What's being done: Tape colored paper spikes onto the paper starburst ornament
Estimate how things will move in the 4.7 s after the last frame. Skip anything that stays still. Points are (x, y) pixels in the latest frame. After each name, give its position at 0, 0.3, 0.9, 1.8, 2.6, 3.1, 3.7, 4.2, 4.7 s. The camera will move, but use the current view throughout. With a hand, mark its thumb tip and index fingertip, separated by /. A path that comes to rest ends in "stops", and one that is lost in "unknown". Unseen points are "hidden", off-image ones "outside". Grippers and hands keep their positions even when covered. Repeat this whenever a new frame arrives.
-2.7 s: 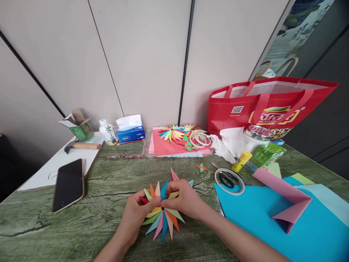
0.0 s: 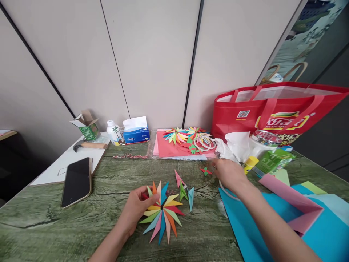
white tape roll: (232, 188) (234, 187) (187, 210) (156, 187) (155, 191) (158, 195) (161, 196) (163, 197) (163, 198)
black-handled scissors: (228, 178) (228, 178) (228, 178) (224, 173) (192, 191) (178, 196) (175, 197) (174, 196) (183, 193)
left hand: (162, 195)/(160, 196) (160, 190)/(157, 187) (156, 194)/(158, 187) (152, 194)/(152, 175) (158, 195)/(154, 178) (160, 199)/(155, 195) (163, 202)/(159, 205) (164, 203)/(161, 203) (163, 199)/(147, 171)
right hand: (217, 170)/(213, 169) (232, 171)/(227, 172) (193, 190)/(187, 191) (228, 173)/(222, 174) (197, 198)/(182, 182) (190, 204)/(171, 192) (188, 202)/(171, 194) (185, 199)/(177, 196) (174, 199)/(175, 193)

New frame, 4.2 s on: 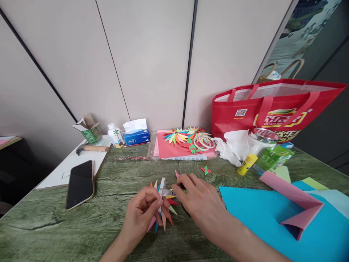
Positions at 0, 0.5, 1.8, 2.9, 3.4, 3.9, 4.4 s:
white tape roll: (161, 194) (162, 195) (163, 193) (155, 183) (156, 182) (159, 185) (161, 186)
black-handled scissors: (174, 194) (182, 192) (178, 195) (180, 187) (176, 188) (173, 192) (172, 194)
left hand: (165, 201)/(161, 201) (163, 198)/(147, 171) (168, 205)/(149, 176) (156, 190)/(141, 168) (157, 190)/(142, 168) (160, 194)/(144, 169) (162, 194)/(145, 169)
right hand: (185, 197)/(177, 194) (174, 198)/(175, 192) (173, 197)/(170, 196) (179, 193)/(171, 185) (185, 198)/(172, 188) (179, 197)/(168, 188) (181, 201)/(171, 193)

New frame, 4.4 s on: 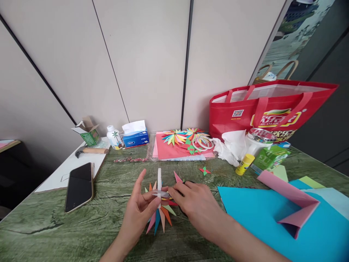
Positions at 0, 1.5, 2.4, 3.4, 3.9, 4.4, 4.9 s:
white tape roll: (159, 187) (166, 192) (169, 194) (161, 187) (163, 190) (164, 193) (165, 196)
black-handled scissors: (170, 195) (176, 193) (181, 191) (181, 188) (181, 186) (178, 190) (178, 193)
left hand: (160, 195)/(144, 171) (151, 199)/(149, 172) (153, 206)/(151, 172) (135, 190)/(141, 166) (137, 190)/(142, 167) (137, 192)/(146, 167) (139, 195)/(147, 168)
right hand: (179, 202)/(170, 194) (173, 196)/(168, 189) (181, 193)/(173, 185) (191, 192)/(176, 185) (194, 193)/(175, 184) (191, 197)/(174, 190) (185, 195)/(180, 195)

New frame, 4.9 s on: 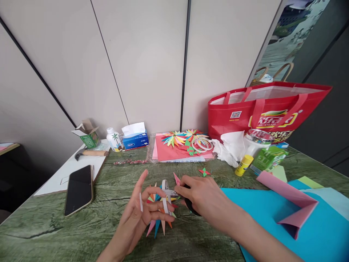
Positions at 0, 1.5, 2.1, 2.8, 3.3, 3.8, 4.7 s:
white tape roll: (165, 197) (164, 198) (155, 190) (149, 185) (153, 187) (155, 189) (137, 179)
black-handled scissors: (178, 194) (174, 200) (165, 218) (164, 237) (171, 196) (170, 203) (193, 178)
left hand: (139, 197)/(146, 170) (140, 200)/(141, 171) (133, 191)/(132, 167) (123, 186)/(126, 165) (125, 189)/(130, 166) (129, 191)/(132, 168) (130, 197)/(118, 168)
right hand: (185, 196)/(180, 197) (176, 200)/(162, 193) (170, 217)/(163, 218) (165, 239)/(160, 238) (181, 200)/(172, 196) (179, 205)/(175, 204) (208, 186)/(194, 179)

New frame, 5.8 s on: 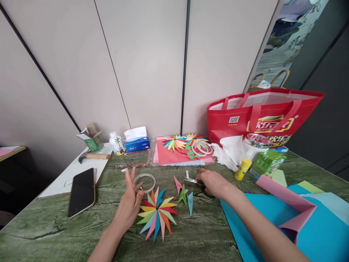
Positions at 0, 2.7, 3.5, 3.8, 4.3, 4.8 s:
black-handled scissors: (200, 183) (196, 192) stops
left hand: (141, 188)/(126, 169) (139, 196)/(143, 176) (140, 191)/(141, 175) (147, 194)/(144, 176) (155, 198)/(149, 178) (164, 208)/(152, 178)

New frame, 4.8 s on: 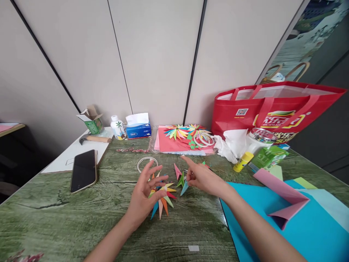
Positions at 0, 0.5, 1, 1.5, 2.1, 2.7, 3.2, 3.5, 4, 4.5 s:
light blue paper spike: (185, 187) (163, 182) (159, 187) (161, 191) (162, 190) (162, 191) stops
left hand: (164, 189)/(153, 162) (161, 189)/(162, 172) (157, 180)/(166, 183) (159, 182)/(164, 194) (160, 187)/(165, 196) (161, 187)/(168, 193) (160, 187)/(166, 197) (160, 187)/(166, 196) (157, 188)/(162, 199) (156, 186)/(161, 198)
right hand: (191, 183)/(178, 157) (169, 183)/(174, 154) (164, 187)/(170, 160) (169, 180)/(169, 185) (167, 191)/(167, 191) (167, 192)/(166, 193) (167, 194)/(166, 193) (166, 196)/(167, 193) (165, 196)/(164, 189) (163, 197)/(163, 193)

